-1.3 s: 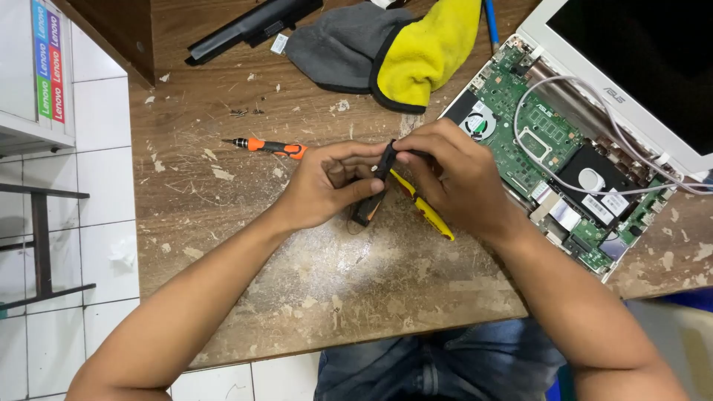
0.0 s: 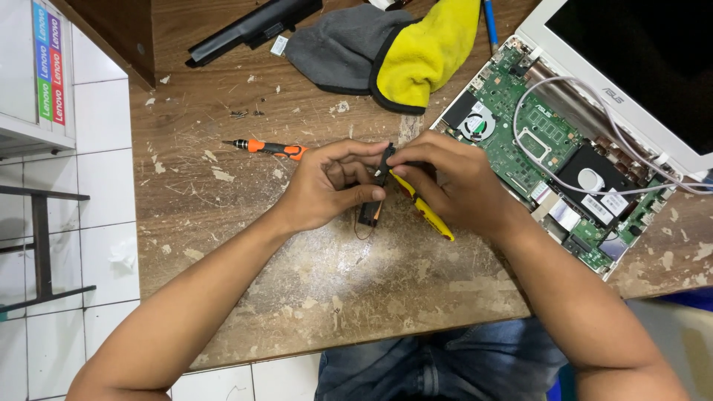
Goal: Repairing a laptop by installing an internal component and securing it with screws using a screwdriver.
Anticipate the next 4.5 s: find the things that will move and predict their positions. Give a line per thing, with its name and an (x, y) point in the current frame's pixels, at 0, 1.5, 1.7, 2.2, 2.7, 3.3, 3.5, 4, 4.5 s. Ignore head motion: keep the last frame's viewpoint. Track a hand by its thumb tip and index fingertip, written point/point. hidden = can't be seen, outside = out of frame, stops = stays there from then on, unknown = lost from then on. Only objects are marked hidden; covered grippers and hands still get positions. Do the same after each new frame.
small black laptop speaker module: (381, 172) (380, 172) (381, 172) (381, 172) (382, 176) (380, 174) (384, 174) (381, 158) (383, 154)
left hand: (384, 197)/(385, 147) (382, 200)/(382, 139) (385, 201)/(385, 140) (383, 201)/(383, 140) (388, 207)/(391, 146) (385, 199)/(388, 139) (388, 203)/(391, 142) (374, 170)/(374, 118) (379, 186)/(376, 115)

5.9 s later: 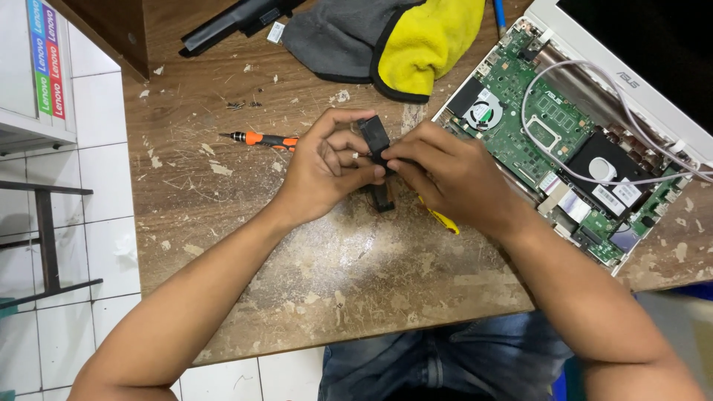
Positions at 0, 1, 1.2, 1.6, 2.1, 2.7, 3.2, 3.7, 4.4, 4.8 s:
small black laptop speaker module: (377, 141) (372, 142) (369, 139) (366, 142) (368, 154) (377, 158) (373, 153) stops
left hand: (382, 173)/(370, 111) (371, 158)/(361, 116) (362, 149)/(352, 108) (367, 153)/(354, 86) (365, 168)/(369, 135) (376, 161)/(382, 139) (377, 157)/(386, 137) (374, 154)/(381, 134) stops
right hand: (393, 158)/(387, 157) (398, 158)/(389, 153) (404, 158)/(395, 157) (404, 156)/(395, 156) (404, 152)/(391, 147) (399, 152)/(389, 150) (391, 162)/(384, 158) (386, 173)/(379, 172) (391, 173)/(389, 170) (402, 159)/(395, 160)

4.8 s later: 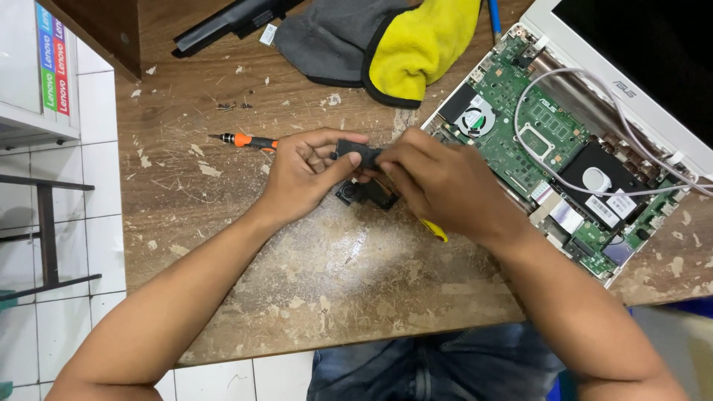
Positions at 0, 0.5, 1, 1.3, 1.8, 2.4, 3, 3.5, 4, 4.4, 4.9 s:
left hand: (357, 157)/(365, 136) (359, 156)/(366, 133) (358, 157)/(364, 133) (356, 156)/(363, 132) (359, 158)/(363, 133) (357, 158)/(363, 133) (355, 161)/(360, 134) (356, 160)/(358, 135) (361, 168)/(363, 142) (355, 170)/(354, 142) (362, 175)/(361, 147)
right hand: (388, 165)/(381, 165) (403, 141)/(401, 140) (395, 150)/(384, 149) (399, 146)/(393, 145) (391, 155)/(384, 153) (404, 141)/(403, 142) (390, 156)/(383, 153) (397, 157)/(393, 156) (395, 161)/(388, 158) (396, 165)/(387, 160) (390, 163)/(381, 159)

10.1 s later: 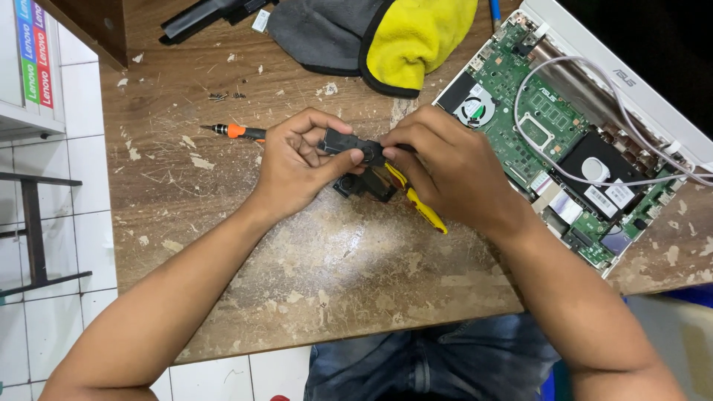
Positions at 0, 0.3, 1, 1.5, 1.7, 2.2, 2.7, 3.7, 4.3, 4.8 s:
left hand: (356, 156)/(348, 130) (356, 157)/(348, 131) (356, 158)/(348, 132) (358, 157)/(349, 129) (358, 155)/(351, 126) (362, 156)/(360, 124) (363, 155)/(360, 123) (369, 166)/(371, 133) stops
right hand: (387, 150)/(382, 144) (390, 144)/(389, 141) (392, 144)/(387, 146) (395, 142)/(385, 138) (396, 141)/(384, 136) (387, 151)/(379, 147) (378, 166)/(373, 166) (381, 155)/(375, 154) (373, 163)/(369, 163) (372, 165)/(368, 166)

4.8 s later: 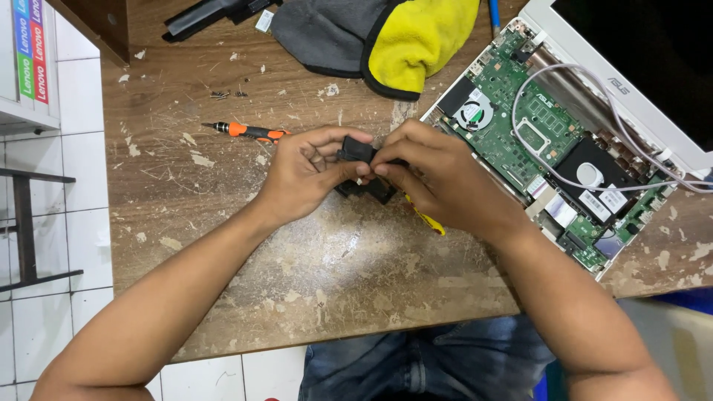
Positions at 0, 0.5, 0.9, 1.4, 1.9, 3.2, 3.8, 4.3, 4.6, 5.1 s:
left hand: (368, 170)/(370, 134) (371, 171)/(375, 134) (369, 175)/(371, 135) (371, 175)/(373, 139) (364, 161)/(362, 126) (366, 170)/(369, 136) (357, 154)/(358, 124) (355, 153)/(357, 124) (358, 157)/(359, 127) (361, 163)/(361, 131)
right hand: (374, 166)/(369, 166) (377, 159)/(373, 160) (379, 169)/(374, 169) (385, 152)/(381, 149) (378, 161)/(373, 157) (397, 142)/(397, 140) (395, 142)/(388, 140) stops

